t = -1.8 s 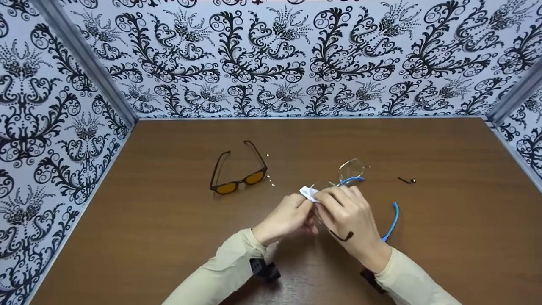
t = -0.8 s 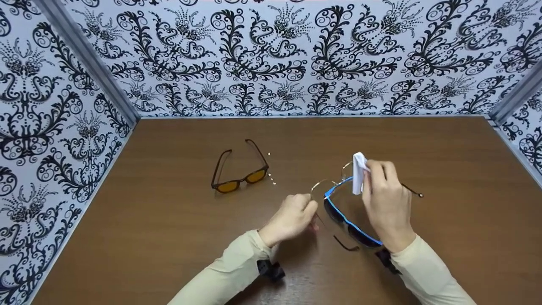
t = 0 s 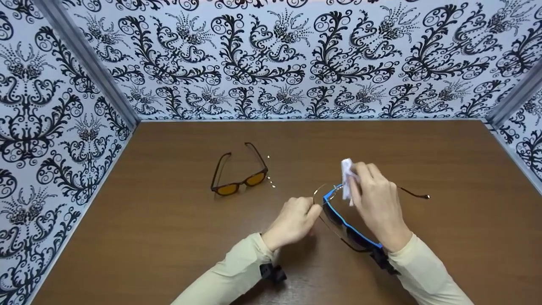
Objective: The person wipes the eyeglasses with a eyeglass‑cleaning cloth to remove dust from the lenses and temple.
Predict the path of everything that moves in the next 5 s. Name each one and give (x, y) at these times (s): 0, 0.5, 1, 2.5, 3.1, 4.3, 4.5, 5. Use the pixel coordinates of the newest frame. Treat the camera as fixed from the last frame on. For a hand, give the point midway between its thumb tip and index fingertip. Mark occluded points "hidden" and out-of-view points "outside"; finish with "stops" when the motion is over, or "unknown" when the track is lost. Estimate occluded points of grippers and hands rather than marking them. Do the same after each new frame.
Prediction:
white cleaning cloth: (347, 179) (349, 176) (355, 176) (366, 177) (358, 178) (384, 188) (387, 198) (366, 208)
thin metal-framed clear eyeglasses: (335, 188) (337, 189) (337, 188) (345, 190) (341, 192) (306, 177) (301, 172) (307, 173)
left hand: (316, 215) (314, 215) (312, 216) (322, 218) (316, 218) (278, 202) stops
right hand: (355, 178) (356, 176) (361, 177) (372, 177) (367, 178) (395, 181) (393, 191) (371, 200)

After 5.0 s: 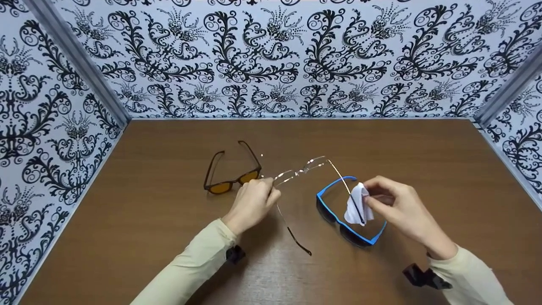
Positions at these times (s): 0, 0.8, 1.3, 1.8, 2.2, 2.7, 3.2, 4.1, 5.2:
white cleaning cloth: (358, 205) (352, 182) (353, 192) (352, 210) (353, 213) (340, 217) (349, 216) (343, 192) (355, 226)
thin metal-framed clear eyeglasses: (301, 171) (314, 179) (305, 172) (294, 165) (290, 163) (296, 168) (299, 172) (310, 183) (306, 174)
left hand: (272, 196) (283, 204) (275, 196) (266, 188) (264, 187) (267, 190) (271, 195) (279, 201) (277, 191)
right hand: (363, 197) (358, 174) (356, 186) (353, 205) (355, 208) (345, 207) (356, 208) (347, 184) (361, 221)

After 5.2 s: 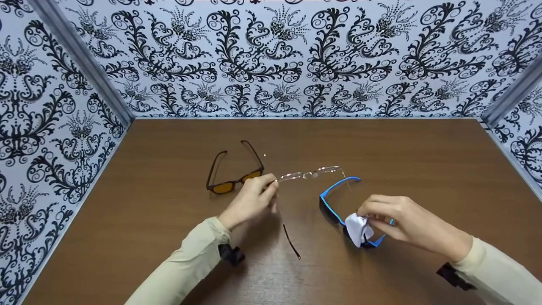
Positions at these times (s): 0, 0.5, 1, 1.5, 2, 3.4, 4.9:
white cleaning cloth: (358, 229) (343, 242) (318, 249) (306, 225) (306, 206) (320, 236) (307, 226)
thin metal-framed clear eyeglasses: (309, 175) (311, 175) (322, 178) (330, 182) (336, 180) (327, 165) (331, 177)
left hand: (280, 192) (283, 194) (294, 198) (300, 198) (298, 195) (302, 189) (311, 197)
right hand: (365, 224) (347, 236) (325, 242) (315, 219) (314, 200) (324, 237) (313, 216)

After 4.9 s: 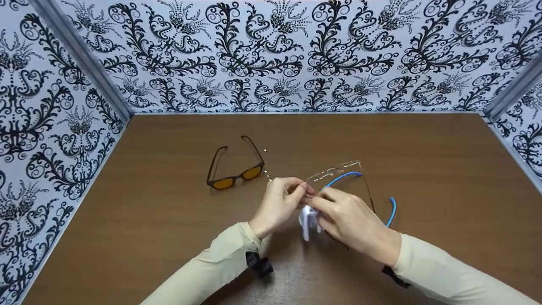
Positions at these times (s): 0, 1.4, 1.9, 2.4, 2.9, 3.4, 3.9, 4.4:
white cleaning cloth: (308, 221) (328, 239) (344, 231) (349, 229) (352, 230) (357, 224) (357, 224) (360, 212)
thin metal-framed clear eyeglasses: (332, 172) (329, 157) (301, 140) (282, 136) (295, 172) (292, 194) (287, 206) (284, 201)
left hand: (312, 192) (306, 178) (280, 163) (262, 157) (267, 185) (265, 208) (260, 209) (260, 199)
right hand: (314, 211) (335, 229) (356, 224) (359, 223) (364, 225) (369, 220) (369, 221) (372, 208)

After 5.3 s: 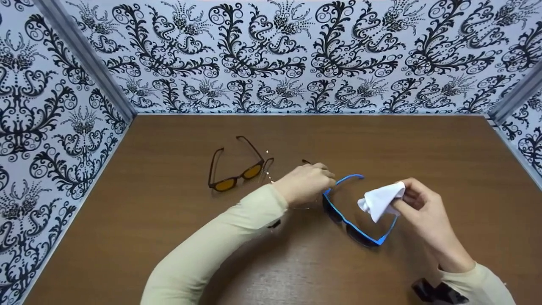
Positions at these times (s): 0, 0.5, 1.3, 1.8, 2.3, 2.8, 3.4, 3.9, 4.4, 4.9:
white cleaning cloth: (381, 200) (382, 201) (393, 201) (397, 188) (371, 166) (348, 190) (344, 191) (341, 184) (347, 180) (348, 186)
blue-framed sunglasses: (345, 222) (345, 221) (371, 206) (372, 161) (365, 149) (345, 151) (344, 159) (343, 166) (345, 171) (339, 170)
left hand: (328, 191) (329, 197) (342, 199) (340, 183) (348, 187) (335, 188) (334, 194) (333, 197) (332, 201) (328, 199)
right hand: (392, 199) (393, 199) (405, 198) (404, 185) (374, 165) (349, 189) (343, 188) (340, 181) (344, 177) (346, 181)

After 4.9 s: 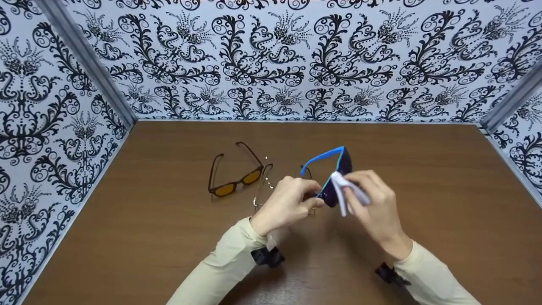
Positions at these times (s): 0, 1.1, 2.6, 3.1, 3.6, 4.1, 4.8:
white cleaning cloth: (346, 191) (336, 208) (359, 165) (349, 186) (366, 181) (354, 182) (357, 193)
blue-framed sunglasses: (338, 174) (338, 171) (342, 187) stops
left hand: (327, 203) (325, 203) (323, 215) (320, 214) (315, 216) (317, 218) (317, 221)
right hand: (345, 186) (336, 202) (354, 163) (345, 181) (362, 173) (354, 174) (355, 185)

